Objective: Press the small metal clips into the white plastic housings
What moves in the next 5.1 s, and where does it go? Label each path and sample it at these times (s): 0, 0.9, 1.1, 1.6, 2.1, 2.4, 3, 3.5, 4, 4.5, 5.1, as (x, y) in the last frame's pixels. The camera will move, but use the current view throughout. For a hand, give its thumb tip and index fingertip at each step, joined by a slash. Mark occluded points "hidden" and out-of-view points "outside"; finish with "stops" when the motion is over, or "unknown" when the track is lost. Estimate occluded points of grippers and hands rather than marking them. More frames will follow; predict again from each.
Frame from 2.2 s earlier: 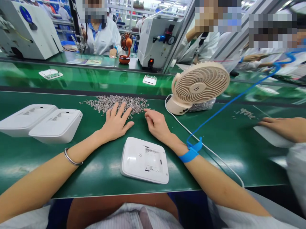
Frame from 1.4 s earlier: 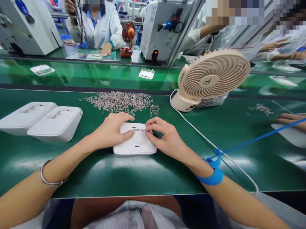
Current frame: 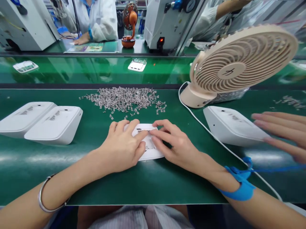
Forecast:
white plastic housing: (146, 143) (146, 142) (119, 135) (58, 129) (48, 128) stops
white plastic housing: (232, 126) (232, 126) (232, 126) (222, 125) (228, 126) (215, 127) (156, 164) (154, 160) (155, 149) (155, 147) (145, 146)
small metal clip: hidden hidden hidden hidden hidden hidden (150, 140) (155, 139) (170, 123) (170, 123) (163, 128)
left hand: (142, 141)/(147, 132) (149, 147)/(137, 135) (140, 150)/(116, 135) (84, 121)/(77, 130) (106, 113)/(104, 112) (106, 112)/(106, 113) (148, 143)/(143, 148) (149, 149)/(153, 141) (137, 141)/(134, 137) (136, 148)/(146, 135) (161, 193)/(153, 151)
right hand: (155, 138)/(148, 137) (154, 128)/(150, 121) (178, 113)/(181, 101) (200, 118)/(216, 110) (210, 116)/(221, 113) (200, 124)/(208, 107) (154, 144)/(150, 144) (159, 142)/(158, 147) (175, 126)/(173, 130) (174, 126)/(173, 129) (168, 130)/(167, 133)

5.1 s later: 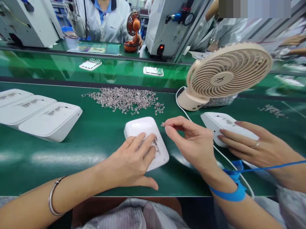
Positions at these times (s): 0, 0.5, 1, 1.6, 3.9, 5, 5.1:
white plastic housing: (146, 141) (129, 138) (129, 137) (130, 137) (30, 123) (37, 120) (37, 120)
white plastic housing: (225, 128) (225, 128) (225, 128) (225, 128) hidden (166, 150) (165, 149)
small metal clip: (163, 125) (143, 132) hidden hidden hidden hidden hidden
left hand: (159, 185)/(152, 147) (151, 159)/(138, 134) (151, 158)/(141, 132) (150, 156)/(141, 132) (86, 107)/(73, 103) (147, 130)/(147, 130) (153, 137)/(153, 136)
right hand: (167, 127)/(166, 130) (148, 132)/(145, 135) (148, 131)/(145, 135) (153, 134)/(146, 133) unknown

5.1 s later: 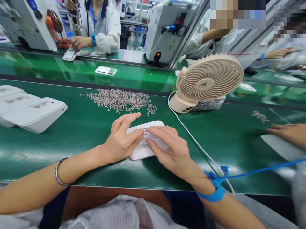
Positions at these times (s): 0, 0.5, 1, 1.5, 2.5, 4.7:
white plastic housing: (146, 141) (145, 140) (126, 128) (124, 136) (125, 136) (62, 118)
left hand: (140, 133)/(141, 132) (143, 140)/(144, 132) (150, 159)/(136, 138) (147, 158)/(137, 135) (148, 156)/(139, 135) (108, 123)/(104, 110)
right hand: (152, 139)/(146, 133) (152, 137)/(148, 137) (153, 133)/(152, 135) (143, 133)/(141, 136) (148, 137)/(140, 135) unknown

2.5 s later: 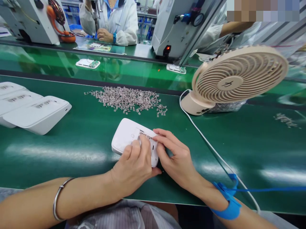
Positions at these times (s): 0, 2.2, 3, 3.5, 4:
white plastic housing: (133, 140) (65, 118) stops
left hand: (160, 164)/(149, 140) (115, 125)/(110, 111) (147, 160)/(150, 148) stops

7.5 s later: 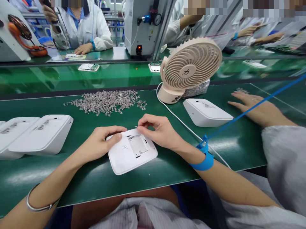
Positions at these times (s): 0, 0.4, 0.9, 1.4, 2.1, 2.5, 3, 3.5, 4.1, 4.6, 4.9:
white plastic housing: (132, 151) (133, 150) (134, 149) (132, 149) (135, 147) (134, 145) (136, 144) (135, 144) (91, 127) (73, 126) (73, 126)
white plastic housing: (207, 113) (207, 113) (207, 113) (207, 113) (207, 113) (207, 113) (207, 113) (207, 113) (207, 113) (196, 111) (149, 133)
left hand: (123, 134)/(127, 132) (128, 142)/(129, 132) (133, 150)/(133, 136) (128, 144)/(133, 141) (137, 163)/(130, 136) (134, 158)/(131, 136) (139, 160)/(134, 134) (138, 160)/(133, 134) (100, 136)/(91, 125) (110, 139)/(107, 123) (139, 162)/(139, 135)
right hand: (140, 126)/(141, 129) (139, 133)/(137, 134) (134, 138)/(135, 141) (135, 143)/(134, 147) (139, 131)/(136, 135) (139, 131)/(136, 136) (145, 133)/(137, 133) (144, 136)/(135, 135) (193, 100)/(202, 92) (195, 111)/(203, 108) (163, 129)/(166, 125)

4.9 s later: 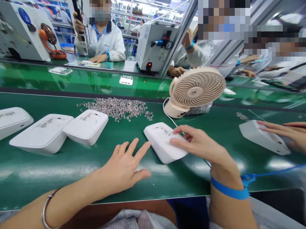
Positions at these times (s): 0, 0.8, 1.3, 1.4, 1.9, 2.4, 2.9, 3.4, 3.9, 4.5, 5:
white plastic housing: (165, 141) (139, 154) (136, 152) (134, 153) (130, 155) (132, 155) (133, 154) (132, 153) (128, 147) (91, 135) (50, 125)
left hand: (146, 169)/(147, 143) (126, 147)/(135, 131) (133, 151)/(131, 134) (129, 152)/(131, 136) (123, 146)/(130, 140) (126, 146)/(130, 143) (124, 147)/(132, 144) (122, 150)/(130, 146) (124, 150)/(122, 141) (99, 135)/(85, 137) (100, 126)/(93, 118)
right hand: (171, 141)/(174, 138) (154, 115)/(152, 116) (157, 114)/(155, 116) (157, 115)/(155, 117) (151, 126)/(151, 128) (139, 142)/(136, 146) (142, 145)/(135, 146) (141, 153)/(132, 149) (144, 140)/(140, 138) (183, 127)/(192, 118) (216, 116)/(229, 118)

